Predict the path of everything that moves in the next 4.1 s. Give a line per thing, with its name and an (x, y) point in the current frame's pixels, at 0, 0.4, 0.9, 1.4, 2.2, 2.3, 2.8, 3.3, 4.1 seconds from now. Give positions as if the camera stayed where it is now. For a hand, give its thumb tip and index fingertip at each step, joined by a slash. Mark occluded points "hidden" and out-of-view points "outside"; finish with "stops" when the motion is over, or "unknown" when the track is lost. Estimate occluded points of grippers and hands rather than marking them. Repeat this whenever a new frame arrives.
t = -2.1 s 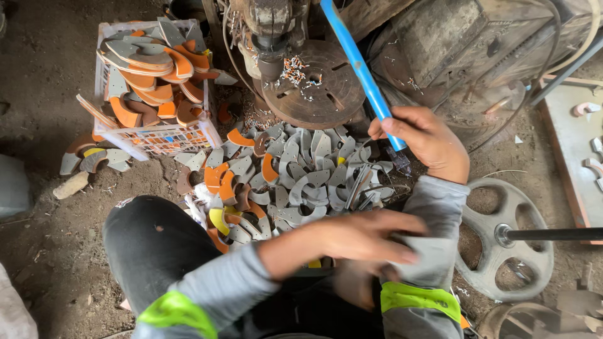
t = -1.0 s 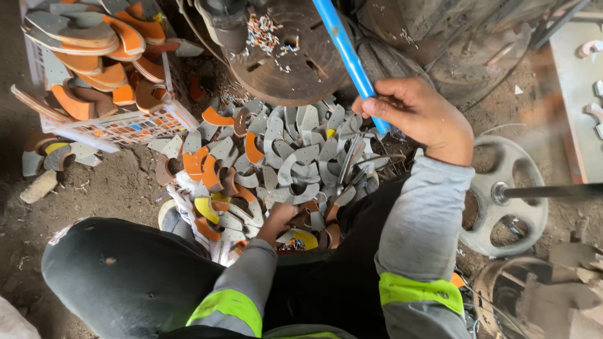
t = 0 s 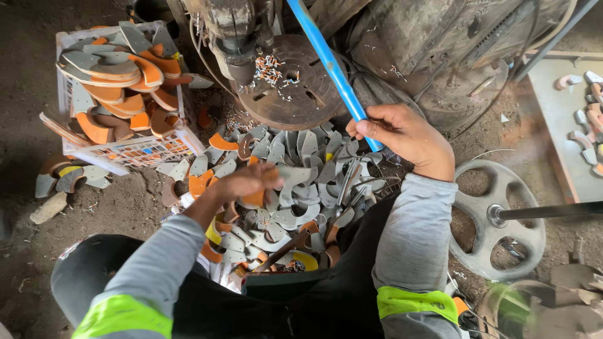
blue drill press lever: (334, 70) (332, 71) (336, 72) (332, 74) (330, 73) (334, 74) (317, 71) (318, 76) (329, 70)
curved grey and bright orange piece: (278, 181) (251, 116) (246, 105) (245, 103) (246, 98) (245, 101) (245, 101) (243, 104) (242, 106)
left hand: (283, 178)/(277, 175) (257, 137)/(245, 118) (246, 127)/(238, 110) (245, 124)/(237, 107) (240, 123)/(236, 108) (240, 123)/(237, 105) (242, 124)/(236, 107) (238, 125)/(234, 106) (234, 132)/(231, 115)
right hand: (358, 125)/(350, 128) (358, 127)/(349, 128) (364, 127)/(356, 127) (357, 134)/(352, 134) (349, 134)/(357, 138) (346, 132)/(353, 136) (330, 128)/(343, 135) (331, 129)/(341, 136) (342, 131)/(344, 131)

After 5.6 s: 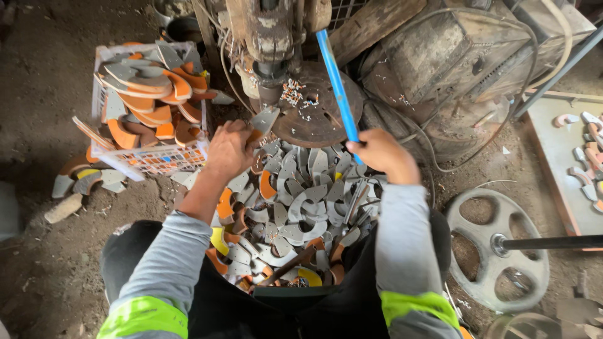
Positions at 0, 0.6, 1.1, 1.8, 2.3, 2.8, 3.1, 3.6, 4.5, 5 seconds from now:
blue drill press lever: (340, 96) (362, 94) (358, 91) (358, 98) stops
curved grey and bright orange piece: (260, 125) (291, 159) (264, 123) (305, 205) (334, 224) (330, 235) (327, 263) (326, 269) (269, 141) (262, 122)
left hand: (251, 146)/(251, 133) (280, 143)/(285, 159) (259, 120)/(262, 126) (301, 208)/(307, 188) (328, 234)/(342, 208) (328, 242)/(340, 226) (334, 274)/(346, 252) (335, 274)/(351, 259) (267, 140)/(271, 138) (260, 120)/(263, 123)
right hand: (343, 143)/(353, 148) (389, 139)/(383, 138) (384, 138)/(381, 139) (381, 147)/(378, 149) (380, 143)/(378, 144) (378, 143)/(377, 142) (379, 143)/(377, 141) (383, 142)/(379, 141) (383, 141)/(379, 139) (379, 145)/(375, 144)

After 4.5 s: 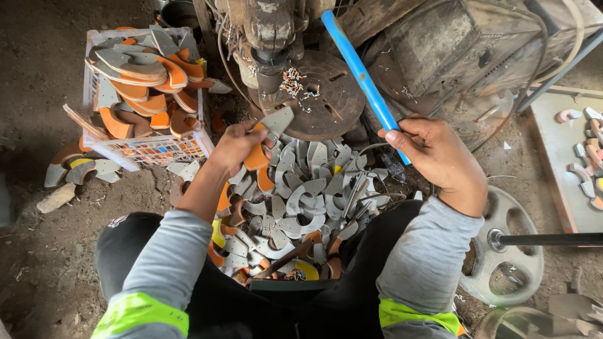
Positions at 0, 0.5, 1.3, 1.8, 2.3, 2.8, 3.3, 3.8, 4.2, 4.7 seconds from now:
blue drill press lever: (366, 87) (361, 86) (362, 85) (352, 84) (362, 79) (360, 88) (349, 90) (347, 92) (358, 103) (354, 106)
curved grey and bright orange piece: (266, 132) (258, 111) (256, 113) (252, 118) (244, 122) (265, 166) (287, 194) (387, 262) hidden hidden
left hand: (264, 131)/(268, 129) (257, 109)/(260, 112) (254, 113)/(256, 114) (248, 116)/(251, 118) (243, 123)/(247, 123) (275, 167)/(258, 149) (297, 194)/(272, 200) (404, 241)/(409, 237) (337, 218)/(338, 215) (264, 237)/(262, 225)
right hand: (388, 137)/(384, 134) (383, 141)/(379, 139) (388, 138)/(383, 141) (366, 142)/(368, 143) (386, 133)/(383, 135) (383, 138)/(379, 137) (369, 143)/(369, 144) (363, 146)/(361, 145) (369, 140)/(364, 135) (361, 141)/(363, 143)

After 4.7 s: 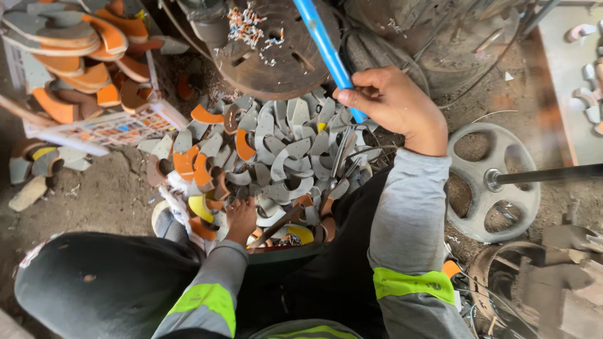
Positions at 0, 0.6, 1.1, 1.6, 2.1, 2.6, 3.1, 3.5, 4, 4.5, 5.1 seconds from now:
blue drill press lever: (328, 52) (321, 35) (320, 26) (316, 24) (323, 43) (330, 55) (331, 32) (324, 36) (317, 24) (316, 21) (310, 25)
curved grey and orange-brown piece: hidden hidden (278, 154) (258, 133) (274, 180) (341, 169) (329, 219) (336, 184) (220, 90) (214, 68) (215, 64)
left hand: (255, 209)/(251, 196) (308, 214)/(307, 210) (253, 167)/(255, 163) (250, 161)/(244, 147) (273, 173)/(270, 175) (338, 167)/(338, 165) (338, 198)/(331, 189) (339, 184)/(333, 180) (219, 116)/(209, 90) (210, 96)/(204, 70) (210, 93)/(203, 65)

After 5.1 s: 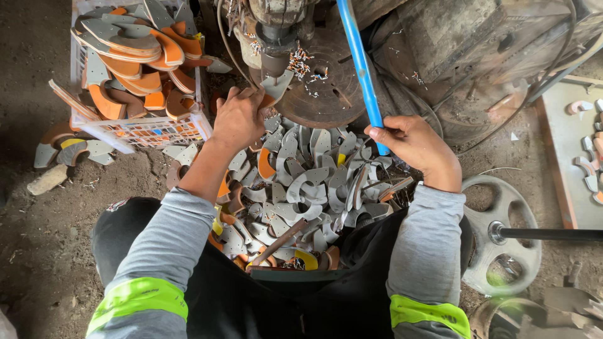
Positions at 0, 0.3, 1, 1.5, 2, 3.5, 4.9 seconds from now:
blue drill press lever: (363, 72) (358, 71) (349, 63) (356, 70) (371, 74) (360, 67) (359, 72)
left hand: (262, 115)/(261, 91) (258, 115)/(261, 92) (259, 115)/(260, 92) (254, 117)/(260, 93) (255, 119)/(258, 95) (255, 129)/(250, 102) (255, 128)/(252, 104)
right hand: (372, 134)/(374, 134) (366, 132)/(370, 132) (351, 123)/(357, 126) (362, 133)/(374, 139) (392, 134)/(394, 135) (370, 128)/(381, 139) (360, 129)/(368, 134)

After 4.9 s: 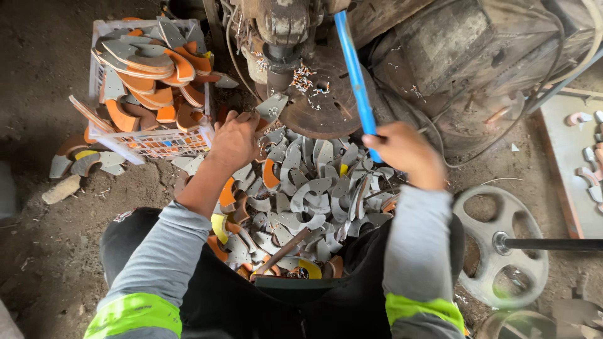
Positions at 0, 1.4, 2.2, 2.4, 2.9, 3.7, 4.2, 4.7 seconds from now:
blue drill press lever: (358, 85) (376, 85) (381, 79) (375, 85) (360, 82) (378, 89) (370, 108) (376, 116)
curved grey and orange-brown piece: (268, 111) (270, 111) (264, 114) (260, 117) (259, 116) (280, 159) (479, 258) hidden
left hand: (258, 138)/(256, 114) (265, 107)/(269, 111) (258, 109)/(261, 113) (254, 114)/(255, 119) (252, 113)/(253, 118) (293, 163)/(273, 156) (456, 261)/(449, 253) outside
right hand: (360, 139)/(368, 143) (397, 142)/(392, 143) (409, 131)/(402, 141) (402, 143)/(397, 147) (374, 145)/(371, 146) (399, 131)/(395, 136) (376, 139)/(369, 143) (386, 148)/(377, 147)

